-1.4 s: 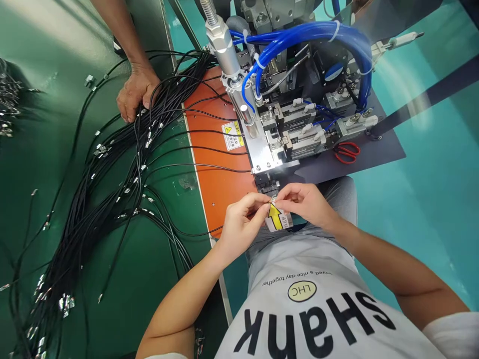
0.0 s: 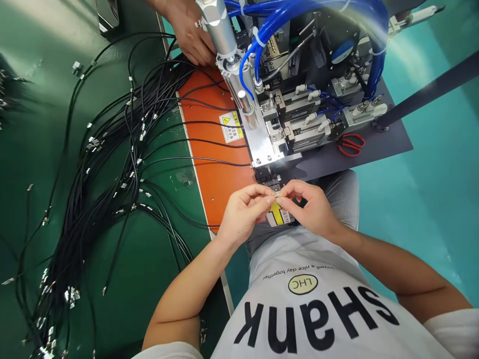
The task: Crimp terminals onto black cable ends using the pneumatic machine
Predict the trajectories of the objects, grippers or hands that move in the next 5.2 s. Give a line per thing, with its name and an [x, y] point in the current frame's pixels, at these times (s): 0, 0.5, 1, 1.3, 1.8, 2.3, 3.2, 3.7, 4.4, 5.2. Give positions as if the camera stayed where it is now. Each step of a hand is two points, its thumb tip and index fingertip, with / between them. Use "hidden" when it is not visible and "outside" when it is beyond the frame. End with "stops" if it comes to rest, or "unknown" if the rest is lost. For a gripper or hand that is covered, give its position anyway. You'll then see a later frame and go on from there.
black cable with stripped ends: [193, 222] [194, 222] [195, 222] [196, 222] [198, 221] [198, 223] [209, 209] [213, 204] stops
left hand: [276, 197]/[273, 198] [275, 196]/[272, 198] [277, 198]/[273, 198] [276, 196]/[272, 197] [275, 195]/[273, 198] [275, 196]/[272, 199] [263, 185]/[269, 179] [262, 186]/[272, 178] stops
right hand: [279, 199]/[281, 202] [278, 200]/[280, 202] [279, 197]/[280, 198] [278, 198]/[279, 198] [279, 196]/[279, 197] [279, 196]/[279, 198] [278, 173]/[282, 177] stops

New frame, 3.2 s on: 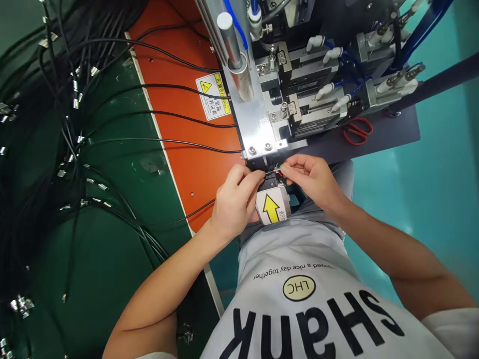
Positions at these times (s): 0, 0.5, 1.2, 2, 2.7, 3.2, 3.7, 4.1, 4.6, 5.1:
black cable with stripped ends: [183, 218] [190, 209] [192, 208] [193, 207] [193, 206] [192, 204] [189, 205] stops
right hand: [279, 167]/[283, 172] [278, 167]/[282, 171] [279, 166]/[284, 171] [279, 166]/[284, 172] [280, 166]/[284, 173] [283, 166]/[285, 170] [281, 165]/[284, 169] [280, 162]/[281, 167] [280, 164]/[283, 167] [280, 178]/[280, 179]

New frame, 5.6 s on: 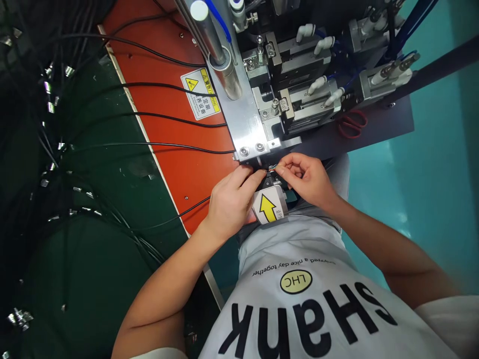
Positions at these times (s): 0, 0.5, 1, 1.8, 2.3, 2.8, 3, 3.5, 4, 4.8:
black cable with stripped ends: [180, 215] [181, 222] [174, 192] [146, 157] stops
black cable with stripped ends: hidden hidden hidden hidden hidden [95, 277] [132, 228] [135, 247] [155, 243] [162, 214]
left hand: [254, 185]/[265, 173] [249, 185]/[260, 174] [232, 208]/[236, 184] [171, 214]/[190, 194] unknown
right hand: [278, 168]/[278, 170] [275, 164]/[277, 170] [271, 166]/[276, 172] [318, 172]/[310, 172] unknown

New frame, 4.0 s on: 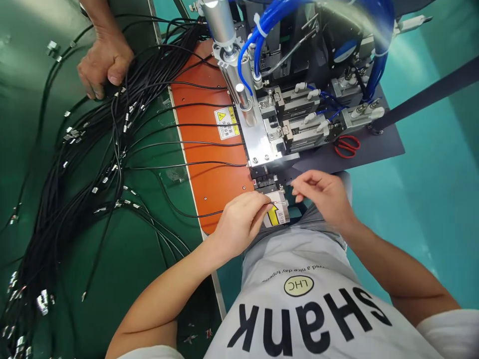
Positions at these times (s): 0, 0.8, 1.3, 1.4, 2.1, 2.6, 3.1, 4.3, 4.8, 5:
black cable with stripped ends: [191, 215] [199, 194] [198, 205] [198, 204] [197, 197] [198, 196] [198, 196] [192, 179] stops
left hand: [268, 209]/[272, 207] [270, 216]/[272, 214] [268, 201]/[268, 203] [268, 202]/[269, 203] [265, 203]/[272, 206] [281, 208]/[269, 190] [272, 200]/[270, 194] [268, 195]/[270, 189] [271, 195]/[270, 191] [270, 194]/[266, 192]
right hand: [293, 188]/[292, 192] [279, 200]/[282, 206] [284, 198]/[275, 193] [282, 197]/[275, 194] [277, 197]/[277, 196] [272, 198]/[275, 200] [281, 193]/[281, 196] [271, 196]/[273, 198] stops

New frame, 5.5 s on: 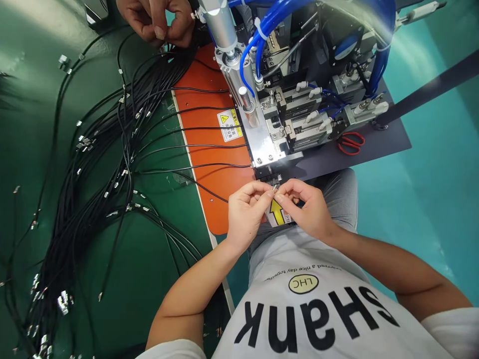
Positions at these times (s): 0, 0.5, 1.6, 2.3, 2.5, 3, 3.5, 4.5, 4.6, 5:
right hand: [278, 197]/[279, 201] [277, 196]/[278, 200] [279, 192]/[279, 192] stops

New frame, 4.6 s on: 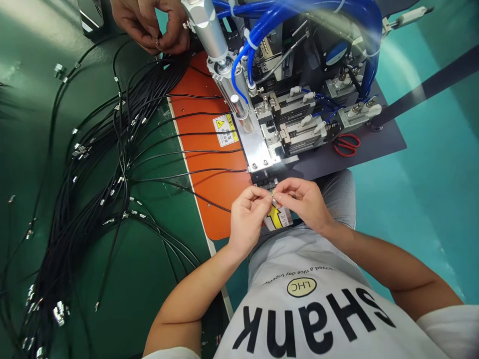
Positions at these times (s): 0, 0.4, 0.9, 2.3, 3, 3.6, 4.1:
black cable with stripped ends: [196, 194] [196, 195] [197, 195] [206, 175] stops
left hand: [272, 197]/[270, 200] [272, 196]/[270, 199] [275, 199]/[273, 202] [257, 189]/[267, 182] stops
right hand: [274, 196]/[275, 197] [277, 196]/[276, 196] [279, 195]/[278, 197] [273, 175]/[279, 180] [276, 175]/[279, 180] stops

